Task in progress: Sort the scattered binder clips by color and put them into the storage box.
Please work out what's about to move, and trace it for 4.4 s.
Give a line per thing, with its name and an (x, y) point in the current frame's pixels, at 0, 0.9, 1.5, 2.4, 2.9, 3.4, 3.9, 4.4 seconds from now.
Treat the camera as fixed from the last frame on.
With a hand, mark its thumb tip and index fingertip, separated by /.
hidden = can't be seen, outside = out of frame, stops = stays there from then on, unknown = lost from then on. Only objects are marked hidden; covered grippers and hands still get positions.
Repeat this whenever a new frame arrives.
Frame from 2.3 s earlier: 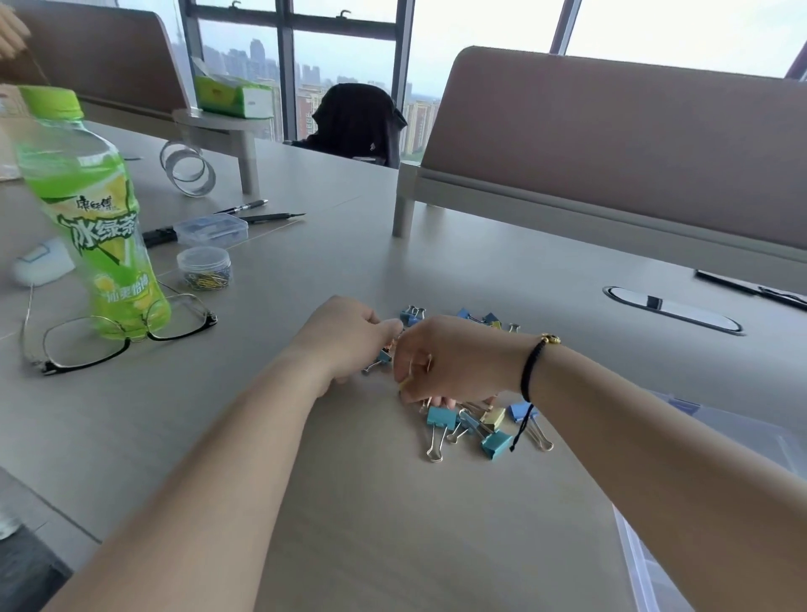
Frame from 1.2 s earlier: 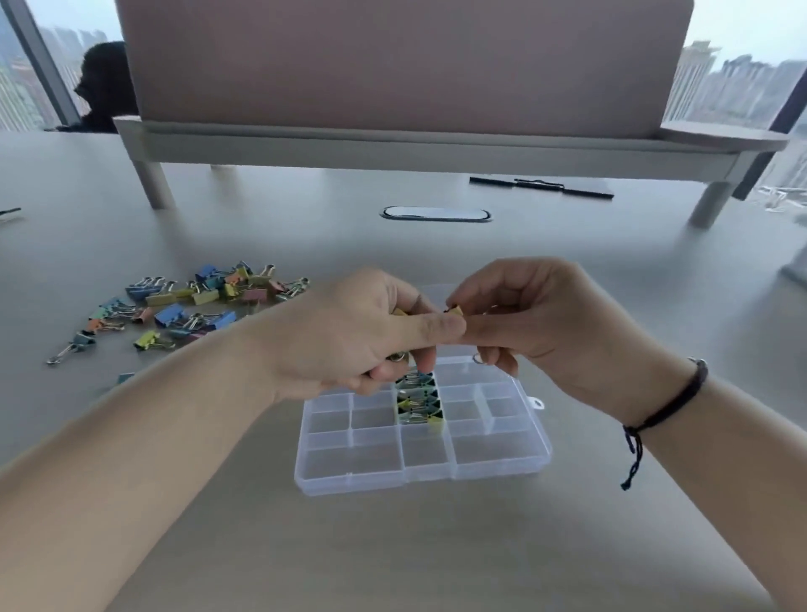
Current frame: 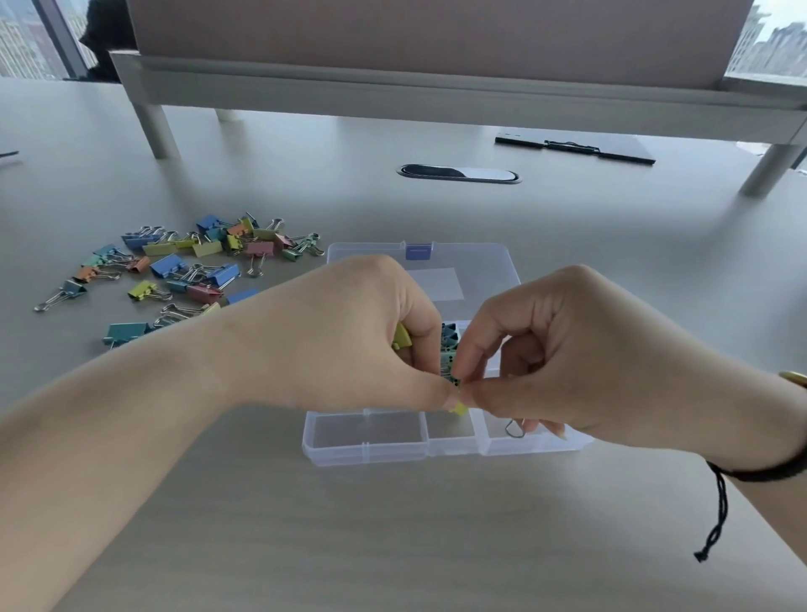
yellow binder clip: (459, 408) (466, 406) (471, 404) (485, 401) stops
yellow binder clip: hidden hidden hidden hidden hidden (454, 304) (449, 400) (451, 403)
yellow binder clip: (401, 337) (410, 341) (407, 324) (374, 301) (404, 313) (383, 289) (398, 332) (404, 337)
left hand: (481, 397)/(436, 389) (472, 398)/(445, 391) (493, 404)/(452, 364) (471, 358)/(453, 357) (511, 408)/(475, 358) (492, 325)/(476, 334) (468, 392)/(459, 387) (475, 388)/(463, 387)
right hand: (461, 393)/(462, 393) (452, 403)/(454, 404) (457, 325)/(484, 312) (459, 355)/(457, 343) (459, 346)/(469, 341) (458, 338)/(457, 315) (452, 416)/(459, 399) (476, 408)/(468, 402)

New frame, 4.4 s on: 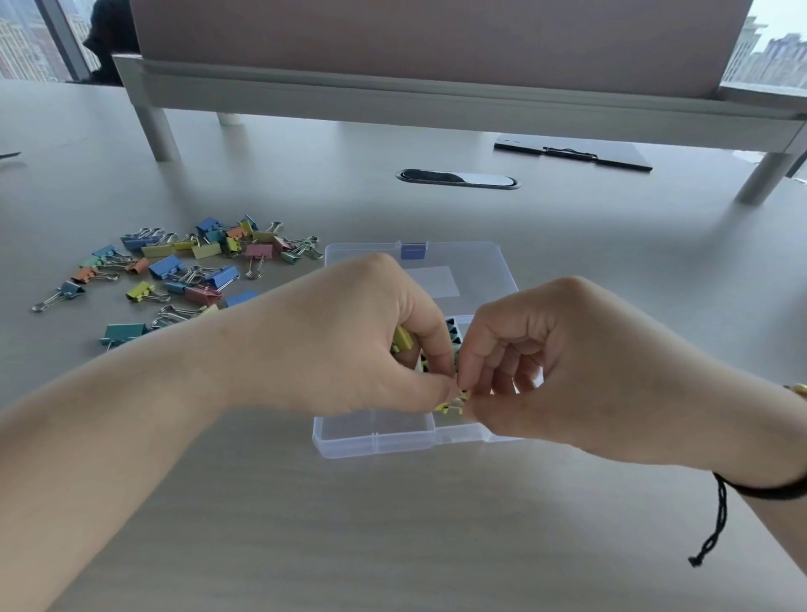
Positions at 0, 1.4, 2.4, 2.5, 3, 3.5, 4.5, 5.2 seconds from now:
yellow binder clip: (446, 405) (469, 394) (448, 413) stops
yellow binder clip: (401, 339) (424, 357) (414, 325) (407, 294) hidden hidden (472, 355) (481, 424)
left hand: (471, 391)/(459, 390) (478, 417)/(451, 393) (503, 375)/(471, 361) (480, 336)/(460, 339) (462, 387)/(468, 363) (475, 366)/(467, 350) (490, 335)/(485, 350) (480, 416)/(463, 410)
right hand: (472, 411)/(464, 405) (456, 415)/(461, 361) (472, 355)/(492, 352) (467, 311)/(477, 309) (428, 315)/(414, 316) (439, 324)/(431, 331) (483, 349)/(477, 340) (474, 413)/(467, 411)

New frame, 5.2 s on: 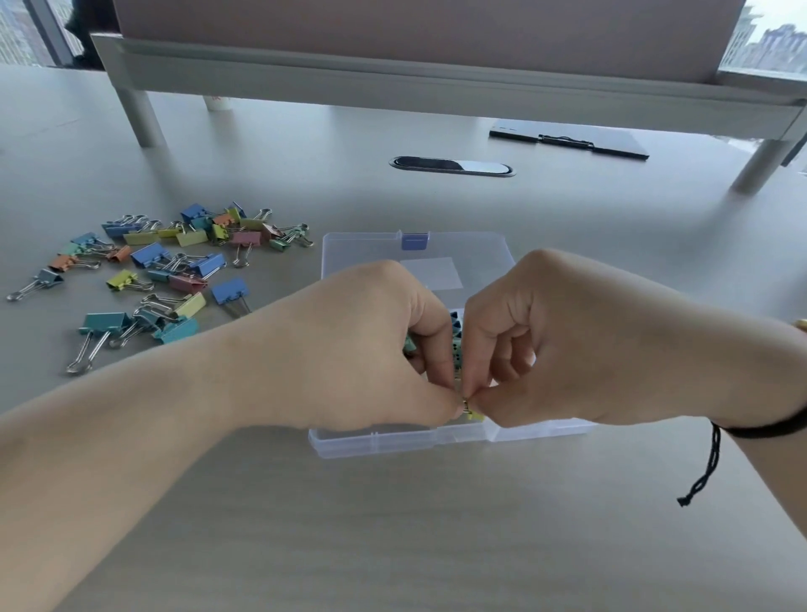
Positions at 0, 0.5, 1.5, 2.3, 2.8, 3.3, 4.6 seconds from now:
mint green binder clip: hidden hidden (421, 313) (442, 262) (454, 270) (478, 397) (443, 419)
mint green binder clip: hidden hidden (401, 304) (367, 251) (379, 271) (396, 333) (393, 313)
left hand: (473, 404)/(456, 399) (477, 407)/(454, 390) (478, 396)/(472, 330) (495, 288)/(473, 256) (504, 289)/(468, 296) (489, 401)/(476, 392) (404, 312)/(438, 309)
right hand: (468, 402)/(460, 400) (466, 392)/(460, 392) (424, 327)/(434, 320) (449, 261)/(458, 272) (458, 356)/(466, 294) (467, 428)/(464, 389) (445, 431)/(457, 448)

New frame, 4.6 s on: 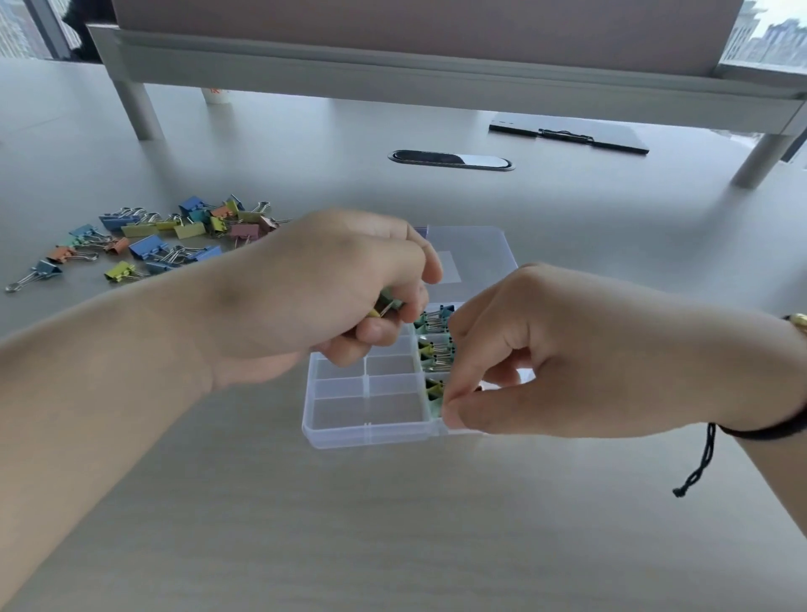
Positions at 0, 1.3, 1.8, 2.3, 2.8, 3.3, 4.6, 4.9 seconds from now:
mint green binder clip: (388, 303) (505, 396) (474, 393) (463, 396) (474, 397) (473, 404) hidden (485, 409)
right hand: (439, 419)/(451, 437) (493, 404)/(506, 386) (470, 388)/(469, 380) (460, 405)/(468, 391) (476, 398)/(481, 383) (467, 417)/(461, 401) unknown

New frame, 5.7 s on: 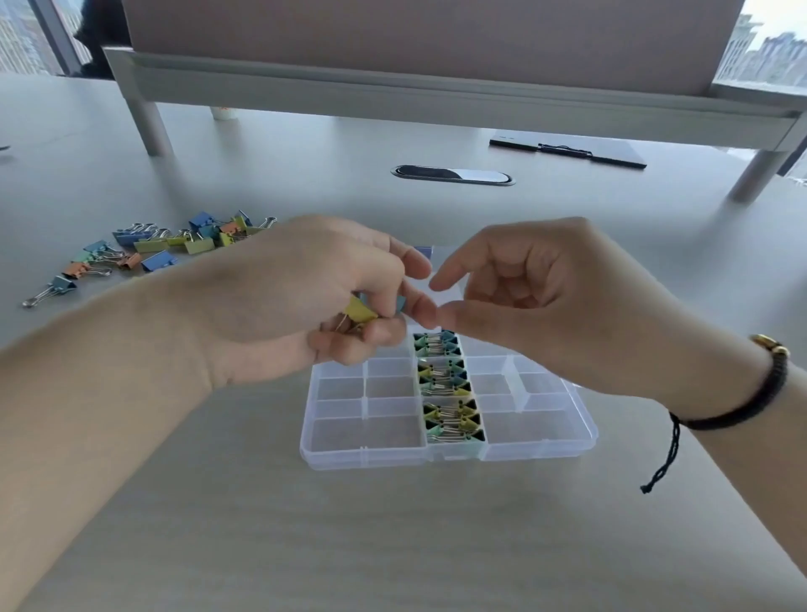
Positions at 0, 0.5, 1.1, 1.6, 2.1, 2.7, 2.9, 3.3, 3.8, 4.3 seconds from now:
clear plastic storage box: (439, 371) (439, 371) (439, 371) (439, 371) (439, 371) (439, 371) (441, 368) (430, 374) (419, 379) (419, 379)
light blue binder clip: (397, 304) (416, 307) (403, 316) (406, 329) (435, 329) (490, 372) (498, 361) (483, 369) (482, 379) (482, 379)
yellow binder clip: (359, 309) (381, 329) (393, 345) (390, 338) (392, 336) hidden hidden hidden hidden (424, 306)
left hand: (388, 317)/(432, 291) (446, 271)/(466, 256) (456, 221)/(484, 317) (480, 229)/(472, 323) (475, 221)/(479, 308) (474, 335)/(478, 339) (484, 368)/(482, 341) (485, 350)/(489, 356) (449, 326)/(466, 316) (434, 327)/(457, 264)
right hand: (434, 322)/(431, 302) (419, 326)/(403, 302) (405, 328)/(409, 319) (415, 340)/(396, 325) (431, 347)/(445, 333) (485, 371)/(475, 363) (499, 363)/(486, 364) (486, 370)/(476, 375) (449, 359)/(456, 338) (434, 313)/(416, 295)

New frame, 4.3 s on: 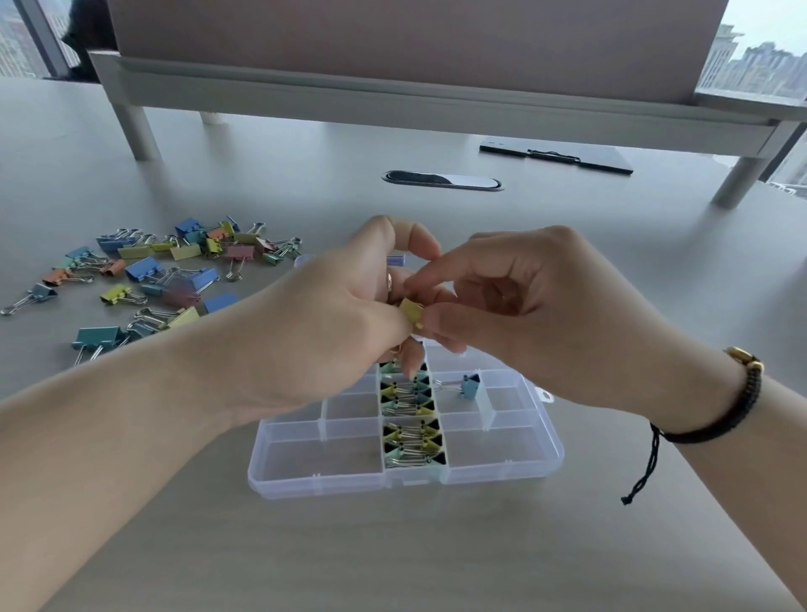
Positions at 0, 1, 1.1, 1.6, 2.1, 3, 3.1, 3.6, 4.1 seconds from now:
yellow binder clip: (411, 313) (463, 261) (462, 258) (462, 374) (453, 379) (439, 386) stops
left hand: (421, 333)/(443, 271) (460, 264)/(472, 245) (464, 262)/(462, 250) (463, 392)/(482, 384) (458, 394)/(468, 395) (455, 353)/(457, 358) (457, 335)/(465, 346) (381, 343)/(436, 313) (443, 302)/(433, 250)
right hand: (421, 320)/(403, 301) (429, 307)/(447, 264) (436, 304)/(447, 269) (447, 400)/(468, 389) (437, 409)/(482, 391) (433, 399)/(453, 382) (432, 400)/(448, 382) (433, 345)/(433, 338) (433, 311)/(442, 303)

